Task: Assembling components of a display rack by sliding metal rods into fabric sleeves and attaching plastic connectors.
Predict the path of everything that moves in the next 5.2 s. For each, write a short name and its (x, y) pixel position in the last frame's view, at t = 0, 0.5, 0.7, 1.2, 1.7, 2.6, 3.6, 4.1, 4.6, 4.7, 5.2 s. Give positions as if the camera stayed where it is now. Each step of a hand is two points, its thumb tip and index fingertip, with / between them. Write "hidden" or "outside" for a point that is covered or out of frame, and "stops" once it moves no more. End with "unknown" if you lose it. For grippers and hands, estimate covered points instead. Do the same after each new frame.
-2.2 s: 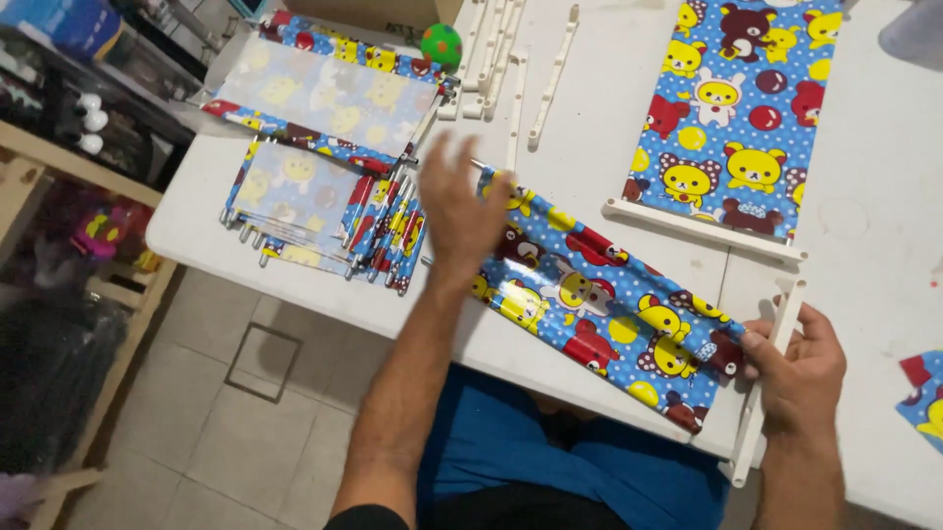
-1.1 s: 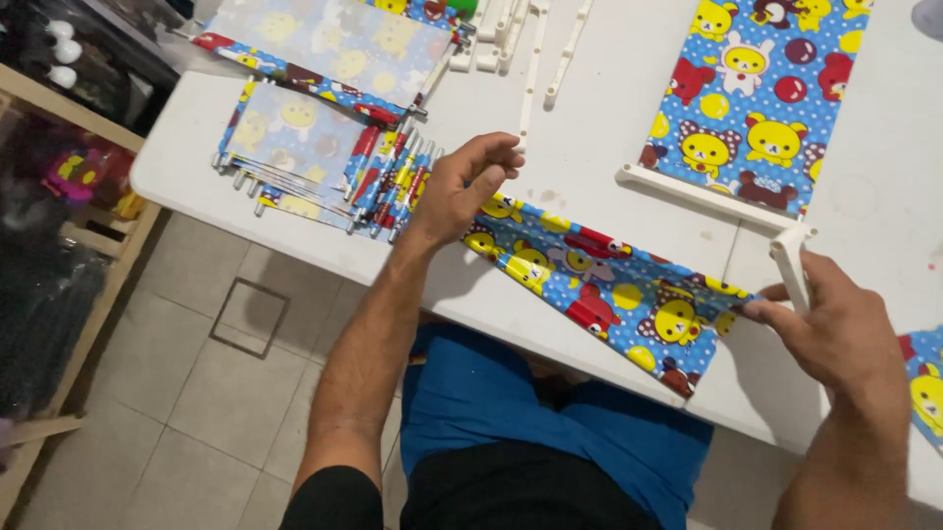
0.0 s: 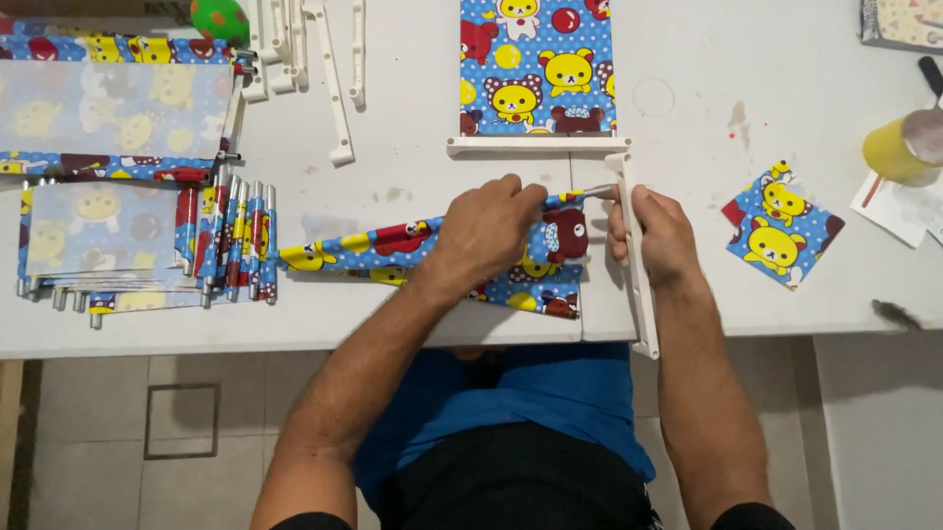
blue bear-print fabric panel with rods: (427, 258) (425, 248) (420, 243) (416, 207) (453, 185) (452, 191) (442, 198) (438, 200) (426, 211) (424, 216) (434, 217)
white plastic connector bar: (635, 258) (628, 268) (631, 265) (611, 243) (605, 177) (609, 172) (623, 173) (619, 177) (597, 194) (597, 205) (610, 208)
left hand: (544, 212)/(539, 204) (552, 188)/(543, 204) (549, 184)/(542, 202) (552, 152)/(546, 165) (449, 185)/(437, 147) (331, 273)/(305, 260) (306, 279)/(321, 270) (304, 281)/(302, 268) (477, 288)/(485, 275) (546, 286)/(551, 276) (596, 285)/(592, 281)
right hand: (635, 187)/(601, 190) (628, 199)/(624, 155) (628, 199)/(626, 155) (605, 192)/(624, 141) (608, 225)/(635, 187) (602, 227)/(622, 201) (619, 233)/(634, 205) (614, 245)/(631, 211) (585, 267)/(611, 234) (587, 270)/(609, 240) (620, 256)/(622, 234)

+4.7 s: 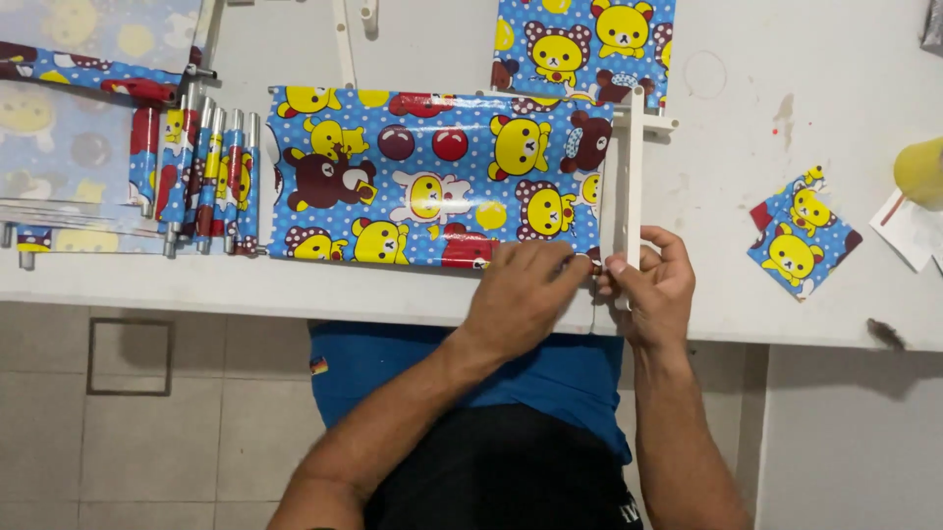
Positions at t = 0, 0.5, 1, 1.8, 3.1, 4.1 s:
blue bear-print fabric panel with rods: (438, 177) (445, 178) (444, 166) (435, 177) (458, 133) (598, 78)
white plastic connector bar: (635, 188) (644, 192) (641, 191) (636, 183) (676, 197) (474, 239)
left hand: (571, 274)/(577, 265) (629, 282)/(622, 275) (625, 283)/(616, 275) (625, 276)/(614, 274) (491, 277)/(478, 235) (402, 119)/(401, 80)
right hand: (613, 259)/(639, 228) (648, 246)/(652, 221) (647, 243)/(659, 218) (641, 245)/(657, 223) (647, 257)/(631, 231) (575, 235)/(585, 241)

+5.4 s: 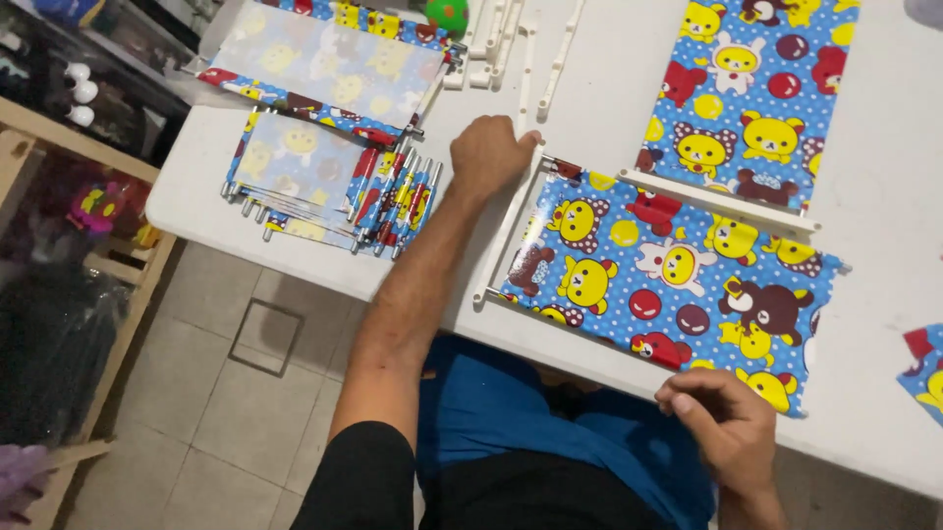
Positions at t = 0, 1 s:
white plastic connector bar: (526, 85) (814, 352)
left hand: (538, 134)/(510, 148) (645, 395)/(655, 343)
right hand: (674, 395)/(670, 382) (793, 370)/(777, 344)

